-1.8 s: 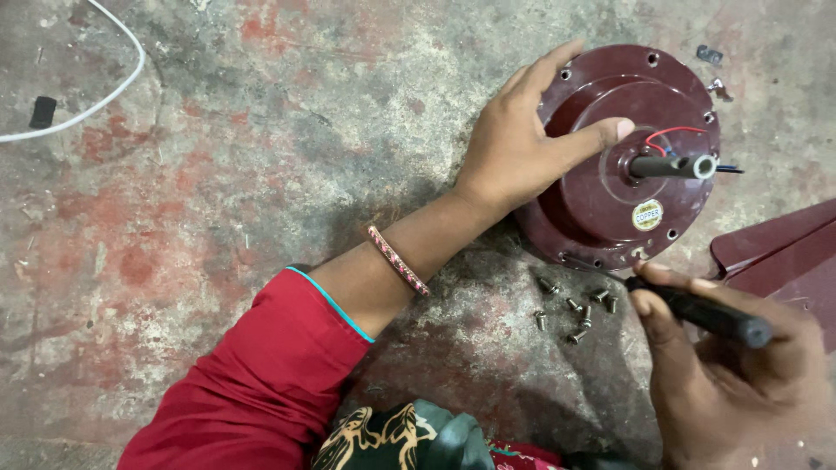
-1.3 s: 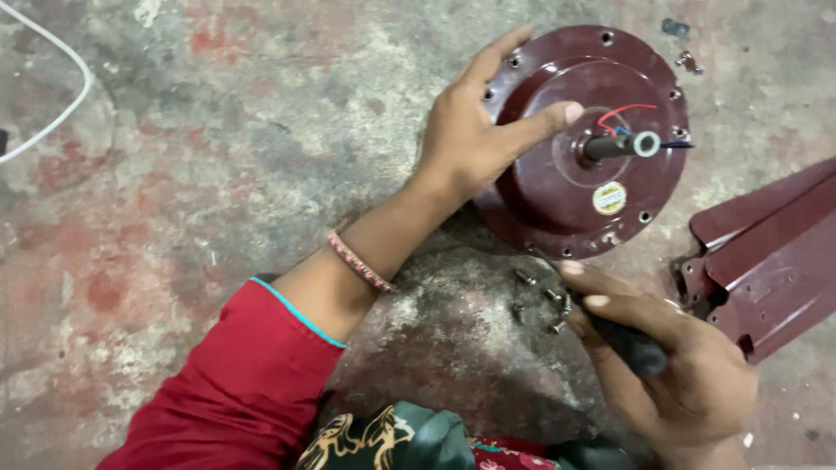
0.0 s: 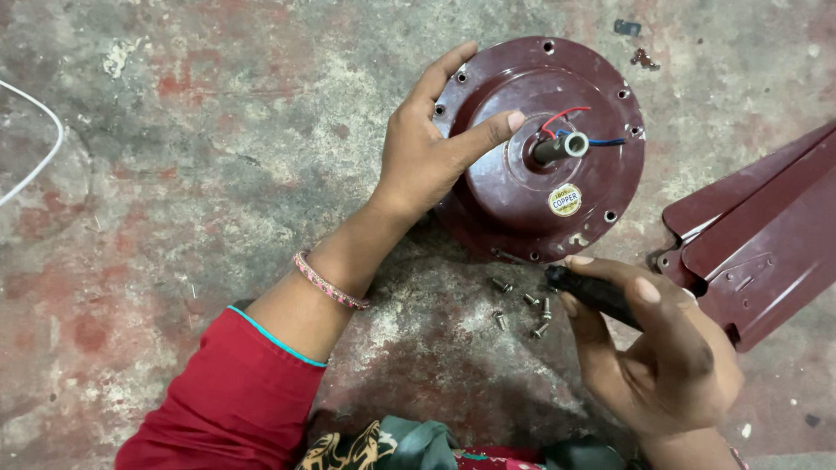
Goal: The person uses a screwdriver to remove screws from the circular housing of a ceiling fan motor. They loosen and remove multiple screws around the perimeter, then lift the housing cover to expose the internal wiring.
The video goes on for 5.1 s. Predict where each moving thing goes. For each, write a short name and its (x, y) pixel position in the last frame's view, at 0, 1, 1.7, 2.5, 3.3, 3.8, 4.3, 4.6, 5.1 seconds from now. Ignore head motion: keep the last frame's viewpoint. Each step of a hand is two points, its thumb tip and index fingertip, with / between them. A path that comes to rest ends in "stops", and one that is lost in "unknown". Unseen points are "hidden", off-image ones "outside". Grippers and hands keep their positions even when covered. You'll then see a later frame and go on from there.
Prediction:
black-handled screwdriver: (581, 287) (582, 301) (663, 305) (720, 277) (626, 248) (609, 250) (620, 237) (625, 229) (614, 225)
left hand: (516, 129)/(471, 49) (520, 135)/(472, 50) (521, 132)/(476, 38) (521, 132)/(478, 40) (504, 121)/(501, 56) (499, 95)/(498, 65) (493, 69)/(466, 29) (512, 103)/(486, 41) (505, 111)/(492, 42)
right hand: (565, 296)/(639, 272) (585, 309)/(596, 278) (694, 326)/(715, 305) (729, 314)/(825, 282) (640, 164)/(617, 196) (610, 192)/(597, 208) (623, 192)/(619, 172) (606, 203)/(648, 147) (597, 208)/(633, 157)

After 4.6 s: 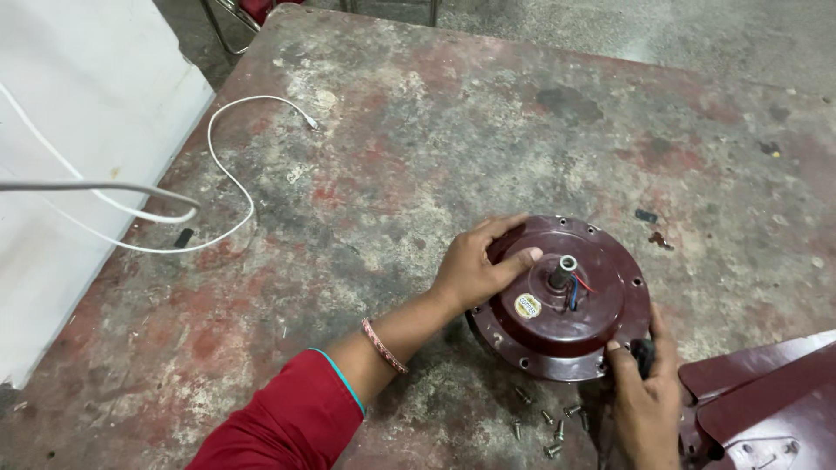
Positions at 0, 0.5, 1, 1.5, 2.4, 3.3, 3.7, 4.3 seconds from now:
maroon round fan motor housing: (556, 295) (552, 296) (554, 293) (546, 290) (544, 288) stops
black-handled screwdriver: (632, 369) (626, 368) (627, 362) (669, 353) (696, 343) (675, 267) (684, 266) (673, 273)
left hand: (537, 254)/(523, 216) (530, 257)/(527, 217) (544, 303)/(549, 234) (558, 315)/(570, 281) (553, 307)/(565, 279) (553, 317)/(565, 289) stops
right hand: (614, 343)/(646, 305) (609, 349)/(640, 314) (608, 345)/(647, 296) (645, 333)/(640, 302) (723, 350)/(701, 340) (661, 261)/(690, 256) (683, 265)/(752, 230) (687, 275)/(734, 246)

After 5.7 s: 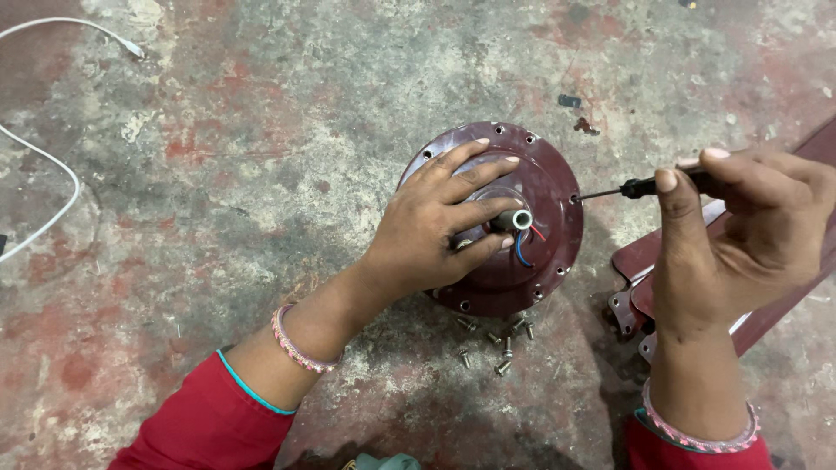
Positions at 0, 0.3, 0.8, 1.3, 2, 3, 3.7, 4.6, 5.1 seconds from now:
black-handled screwdriver: (653, 187) (659, 181) (658, 186) (654, 190) (671, 177) (690, 168) (692, 183) (684, 170) (664, 220)
left hand: (502, 245)/(513, 209) (504, 244)/(515, 210) (502, 241)/(512, 206) (499, 240)/(510, 204) (502, 243)/(512, 207) (504, 243)/(513, 209) (501, 231)/(500, 196) (496, 231)/(494, 195) (489, 230)/(489, 194)
right hand: (669, 176)/(713, 167) (686, 181)/(738, 153) (687, 182)/(733, 165) (673, 186)/(718, 174) (704, 176)/(747, 159) (714, 146)/(785, 134) (709, 162)/(792, 158) (700, 152)/(782, 147) (655, 218)/(713, 206)

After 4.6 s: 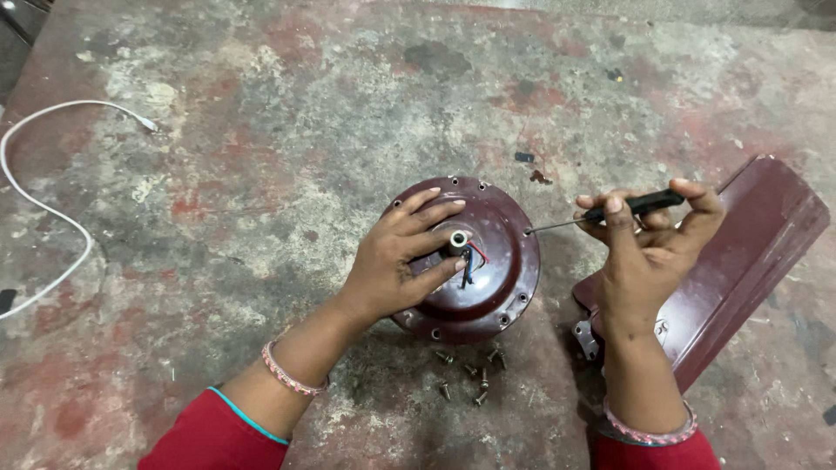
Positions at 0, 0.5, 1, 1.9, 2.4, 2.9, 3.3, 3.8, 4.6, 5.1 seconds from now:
black-handled screwdriver: (606, 211) (591, 251) (600, 236) (581, 258) (599, 252) (600, 256) (593, 284) (573, 340) (639, 284) (617, 280)
left hand: (461, 268)/(457, 238) (455, 268)/(453, 238) (459, 268)/(454, 239) (448, 268)/(453, 239) (450, 258)/(455, 239) (443, 244)/(446, 229) (445, 283)/(443, 224) (452, 300)/(452, 228) (465, 320)/(482, 251) (467, 320)/(483, 249)
right hand: (615, 197)/(672, 191) (585, 250)/(625, 238) (617, 231)/(638, 227) (572, 254)/(593, 246) (608, 234)/(621, 211) (606, 237)/(603, 224) (629, 269)/(593, 266) (589, 348)/(575, 323) (694, 273)/(681, 262) (648, 274)/(642, 259)

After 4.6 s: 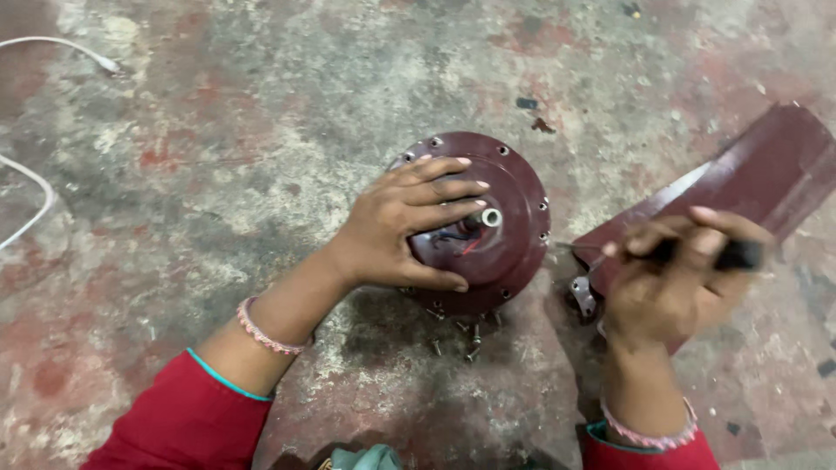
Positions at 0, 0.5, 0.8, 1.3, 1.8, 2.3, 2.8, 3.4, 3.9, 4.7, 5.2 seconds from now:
maroon round fan motor housing: (465, 222) (464, 221) (466, 220) (463, 225) (463, 228) (470, 231) (484, 235) (468, 232) stops
black-handled screwdriver: (656, 249) (633, 245) (632, 229) (601, 244) (643, 225) (630, 236) (635, 236) (626, 210) (628, 214) (673, 270) (630, 245)
left hand: (463, 287)/(483, 212) (465, 286)/(483, 210) (467, 284)/(484, 208) (465, 290)/(483, 209) (471, 287)/(483, 205) (472, 288)/(485, 212) (474, 269)/(481, 211) (502, 262)/(480, 203) (491, 254)/(484, 201) (456, 259)/(460, 212) (460, 259)/(461, 211)
right hand: (722, 237)/(707, 225) (670, 238)/(662, 221) (659, 205)/(649, 205) (597, 216)/(602, 225) (689, 196)/(671, 201) (645, 212)/(639, 215) (647, 210)/(617, 229) (653, 191)/(645, 176) (658, 188)/(644, 173) (710, 231)/(690, 222) (653, 214)/(645, 207)

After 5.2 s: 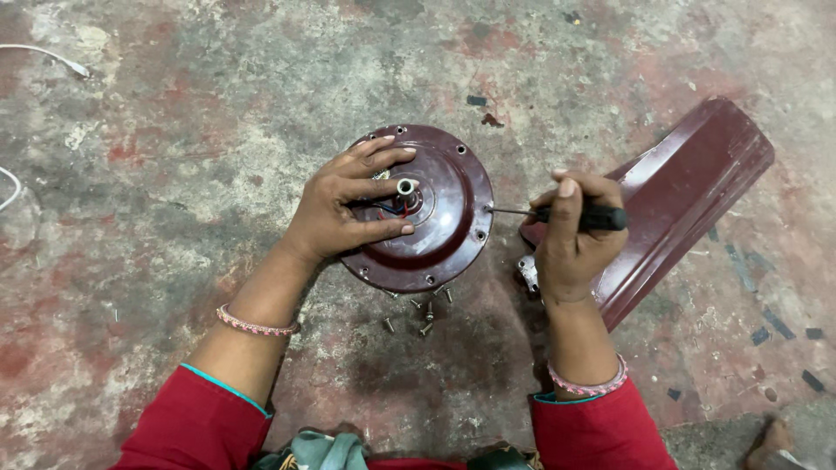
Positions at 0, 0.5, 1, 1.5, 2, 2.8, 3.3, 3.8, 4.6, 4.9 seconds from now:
black-handled screwdriver: (556, 215) (532, 206) (560, 189) (554, 202) (549, 199) (548, 213) (529, 268) (571, 284) (570, 205) (569, 211)
left hand: (407, 234)/(408, 189) (409, 225)/(411, 184) (410, 215)/(411, 182) (404, 211)/(401, 146) (389, 207)/(386, 137) (393, 206)/(379, 133) (381, 196)/(375, 149) (399, 230)/(395, 166) (406, 235)/(408, 187) (407, 235)/(404, 178)
right hand: (572, 185)/(568, 181) (512, 176)/(517, 175) (578, 155)/(560, 154) (545, 171)/(531, 168) (539, 183)/(544, 171) (540, 198)/(532, 194) (510, 238)/(500, 237) (570, 258)/(563, 240) (577, 178)/(567, 185) (582, 181)/(570, 190)

